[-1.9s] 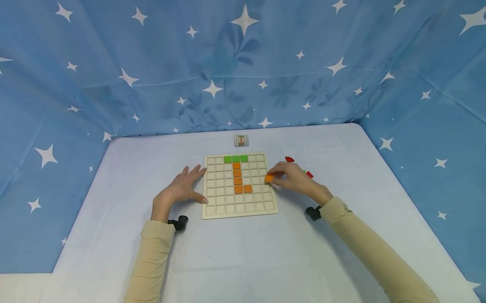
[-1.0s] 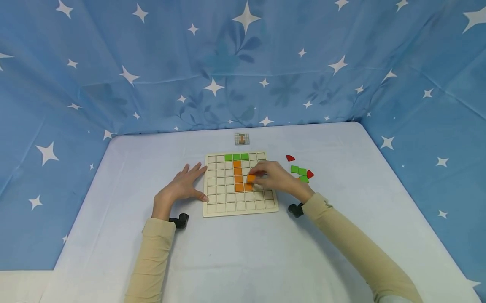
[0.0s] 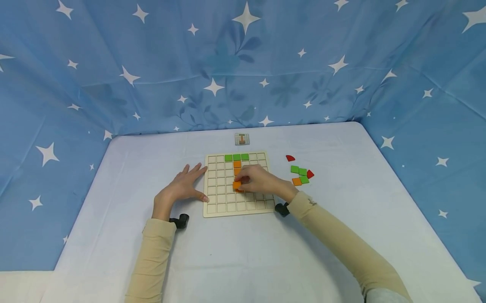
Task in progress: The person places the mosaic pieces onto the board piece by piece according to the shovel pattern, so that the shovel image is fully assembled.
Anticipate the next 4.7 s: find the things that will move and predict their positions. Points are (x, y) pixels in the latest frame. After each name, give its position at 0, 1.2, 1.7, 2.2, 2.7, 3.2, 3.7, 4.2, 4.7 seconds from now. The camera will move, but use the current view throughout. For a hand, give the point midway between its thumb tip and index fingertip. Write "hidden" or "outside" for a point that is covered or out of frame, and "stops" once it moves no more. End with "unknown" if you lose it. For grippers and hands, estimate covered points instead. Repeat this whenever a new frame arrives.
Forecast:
right hand: (239, 187) (232, 190) (238, 187) (252, 185) (267, 183) (280, 183) (295, 181) (299, 183) (299, 184)

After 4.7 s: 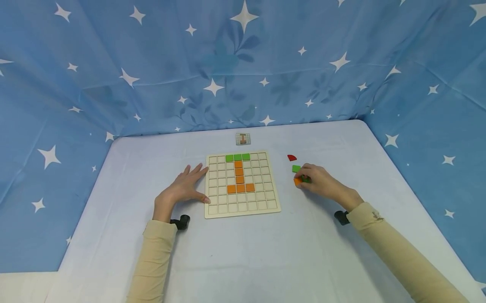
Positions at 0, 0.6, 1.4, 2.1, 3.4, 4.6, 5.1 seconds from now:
orange square tile: (298, 181) (296, 180) (283, 181) (267, 184) (241, 197) stops
right hand: (300, 184) (299, 183) (286, 184) (269, 187) (243, 198) (248, 197) (260, 190)

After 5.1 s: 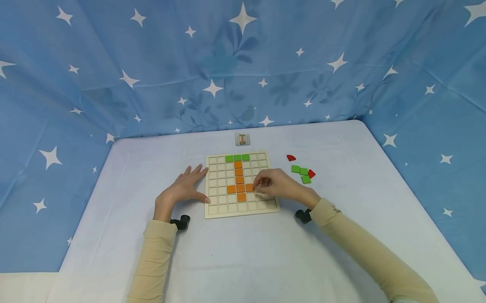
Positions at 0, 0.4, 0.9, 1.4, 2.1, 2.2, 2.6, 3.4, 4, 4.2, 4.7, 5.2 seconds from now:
green square tile: (295, 169) (295, 169) (295, 169) (295, 169) (295, 169) (294, 169) (295, 170) (286, 173) (272, 178) (269, 179) (261, 184) (255, 191)
right hand: (259, 190) (270, 182) (286, 174) (295, 170) (299, 171) (298, 171) (298, 174) (291, 175) (276, 180) (273, 182) (264, 187) (257, 195)

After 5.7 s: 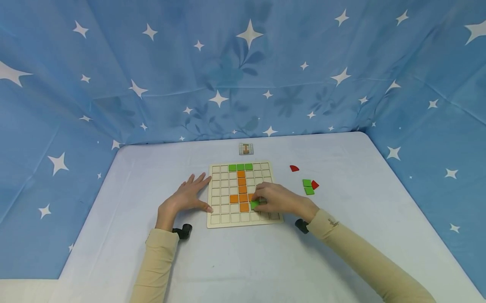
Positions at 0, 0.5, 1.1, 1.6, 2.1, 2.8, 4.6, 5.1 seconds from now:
right hand: (256, 208) (254, 210) (256, 208) (267, 202) (280, 195) (299, 191) (309, 185) (302, 186)

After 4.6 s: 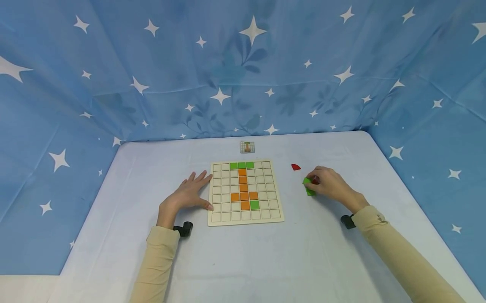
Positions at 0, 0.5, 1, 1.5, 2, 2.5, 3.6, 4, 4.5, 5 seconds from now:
green square tile: (307, 181) (299, 182) (289, 183) (276, 187) (262, 190) (252, 196) (235, 205) stops
right hand: (311, 184) (303, 185) (292, 186) (280, 190) (265, 193) (254, 199) (238, 208) (238, 208) (252, 200) (267, 194)

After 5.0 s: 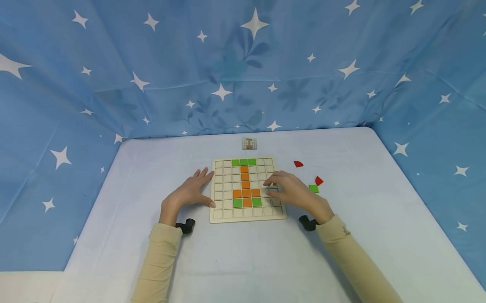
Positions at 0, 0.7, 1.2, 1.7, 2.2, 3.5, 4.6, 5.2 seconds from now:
green square tile: (314, 189) hidden hidden hidden (313, 188) (306, 183) (289, 188) (278, 192)
right hand: (269, 191) (281, 190) (295, 185) (308, 185) (316, 187) (311, 185) (294, 191) (283, 194)

